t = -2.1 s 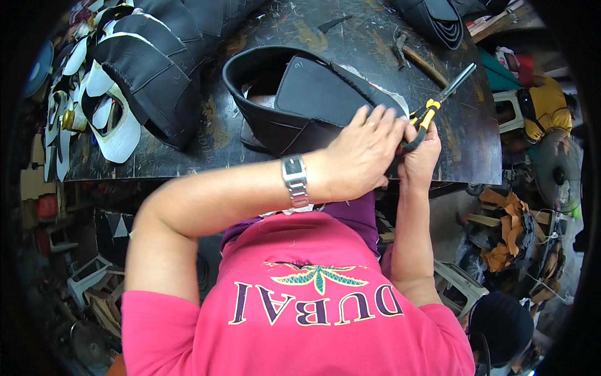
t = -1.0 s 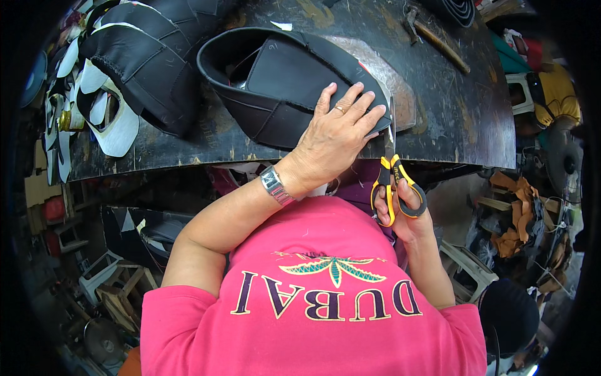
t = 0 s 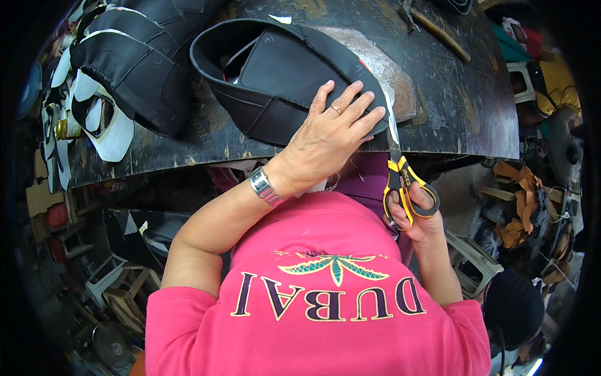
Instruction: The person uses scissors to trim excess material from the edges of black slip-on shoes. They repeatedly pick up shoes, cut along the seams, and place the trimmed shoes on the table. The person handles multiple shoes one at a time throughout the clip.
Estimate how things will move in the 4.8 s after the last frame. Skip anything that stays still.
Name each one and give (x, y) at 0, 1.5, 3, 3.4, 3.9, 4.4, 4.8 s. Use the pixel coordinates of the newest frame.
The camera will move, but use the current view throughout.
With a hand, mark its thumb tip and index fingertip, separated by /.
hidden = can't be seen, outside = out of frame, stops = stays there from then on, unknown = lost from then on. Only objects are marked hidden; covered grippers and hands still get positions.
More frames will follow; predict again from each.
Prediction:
yellow and black scissors: (398, 160) (392, 156) (421, 134) (407, 117) (386, 105) (320, 42) outside
black shoe upper with white lining: (286, 83) (290, 98) (274, 48) (143, 113) (156, 96) (159, 68) (153, 74)
left hand: (363, 137)/(382, 110) (347, 169)/(380, 145) (147, 109)/(135, 87) (132, 151)/(117, 143) (138, 131)/(124, 120) (147, 107)/(126, 90) (129, 127)/(125, 102)
right hand: (418, 181)/(394, 190) (415, 180)/(385, 188) (425, 152)/(408, 161) (411, 140)/(393, 150) (383, 134)/(373, 139) (312, 79)/(328, 71) (467, 7)/(476, 11)

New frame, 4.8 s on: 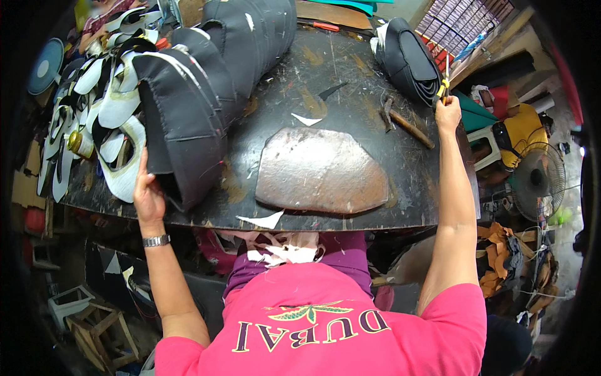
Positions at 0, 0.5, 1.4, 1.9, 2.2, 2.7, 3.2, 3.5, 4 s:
yellow and black scissors: (444, 85) (439, 75) (436, 68) (431, 66) (415, 70) (432, 139) (399, 134) (434, 149) (448, 128)
black shoe upper with white lining: (178, 133) (157, 148) (168, 140) stops
black slip-on shoe upper: (411, 55) (409, 51) (407, 46) (401, 49) (382, 55) stops
small nested stack of black shoe uppers: (409, 64) (406, 60) (403, 55) (398, 58) (377, 65) (384, 70) stops
wooden-handled hammer: (407, 125) (407, 125) (407, 125) (407, 125) (407, 125) (400, 140) (395, 148) (419, 157) (452, 164)
left hand: (149, 174)/(147, 148) (129, 160)/(133, 141) (330, 144)/(333, 126) (356, 134)/(362, 119) (365, 114)/(356, 87) (380, 102)/(385, 90) (391, 129)/(388, 94) (392, 123)/(375, 84) (375, 115)/(385, 87)
right hand: (436, 97)/(443, 99) (427, 79)/(445, 88) (425, 69)/(441, 83) (419, 71)/(433, 80) (406, 79)/(422, 84) (419, 146)/(429, 131) (403, 146)/(412, 132) (433, 160)/(442, 151) (435, 132)/(448, 128)

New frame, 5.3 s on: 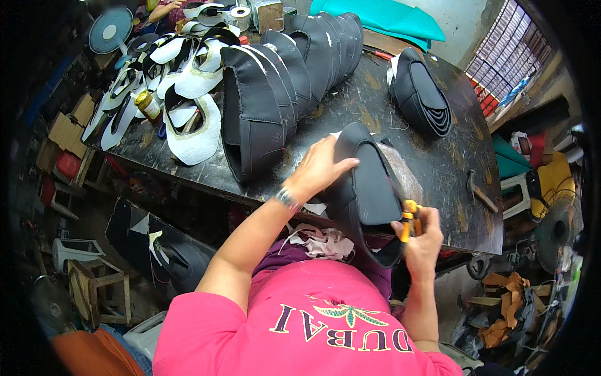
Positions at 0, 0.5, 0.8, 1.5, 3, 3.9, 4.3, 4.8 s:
yellow and black scissors: (409, 211) (408, 200) (409, 197) (458, 201) (431, 154) (430, 163) (419, 156) (421, 151)
black shoe upper with white lining: (249, 120) (266, 107) (277, 95) (269, 103) stops
black slip-on shoe upper: (366, 193) (362, 190) (363, 189) (400, 176) (372, 204) (379, 210) (360, 200) (351, 192)
long nested row of black shoe uppers: (302, 68) (308, 63) (318, 55) (318, 67) stops
glass jar with yellow lid: hidden hidden hidden hidden hidden (242, 59) (292, 50) (374, 91)
left hand: (353, 164)/(340, 141) (284, 138)/(259, 88) (296, 120)/(275, 75) (311, 153)/(306, 133) (230, 68)/(236, 62) (253, 57)/(236, 44) (300, 48)/(286, 15) (381, 100)/(369, 74)
right hand: (397, 225)/(418, 217) (394, 215)/(409, 210) (395, 213)/(409, 207) (431, 207)/(447, 199) (408, 163)/(420, 154) (409, 169)/(422, 160) (398, 165)/(414, 156) (396, 161)/(411, 153)

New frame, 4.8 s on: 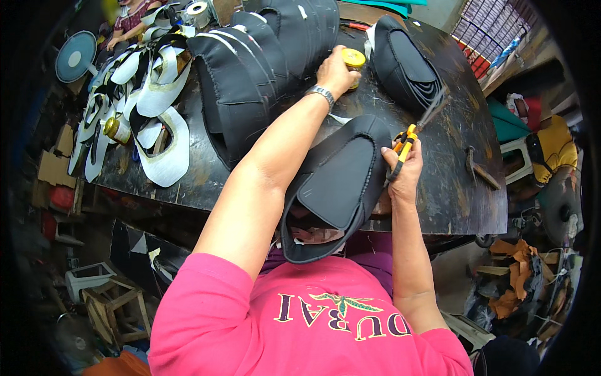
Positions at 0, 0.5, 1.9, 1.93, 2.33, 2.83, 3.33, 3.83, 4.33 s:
yellow and black scissors: (411, 134) (430, 137) (381, 234) (386, 219) (434, 200) (370, 240) (383, 228) (383, 225) (388, 224)
black slip-on shoe upper: (336, 188) (342, 194) (322, 217) (323, 218) (333, 223) (327, 214) stops
left hand: (361, 78)/(343, 50) (339, 121)/(357, 137) (323, 173)/(341, 146) (325, 178)/(345, 151) (358, 193)/(378, 158) (336, 179)/(352, 152) (339, 183)/(356, 148) (343, 184)/(361, 150) (344, 191)/(367, 159)
right hand: (383, 148)/(400, 137) (395, 155)/(410, 135) (364, 246)/(349, 235) (364, 240)/(354, 225) (395, 209)/(411, 191) (373, 264)/(348, 244) (378, 264)/(359, 233) (364, 250)/(369, 232) (373, 250)/(383, 237)

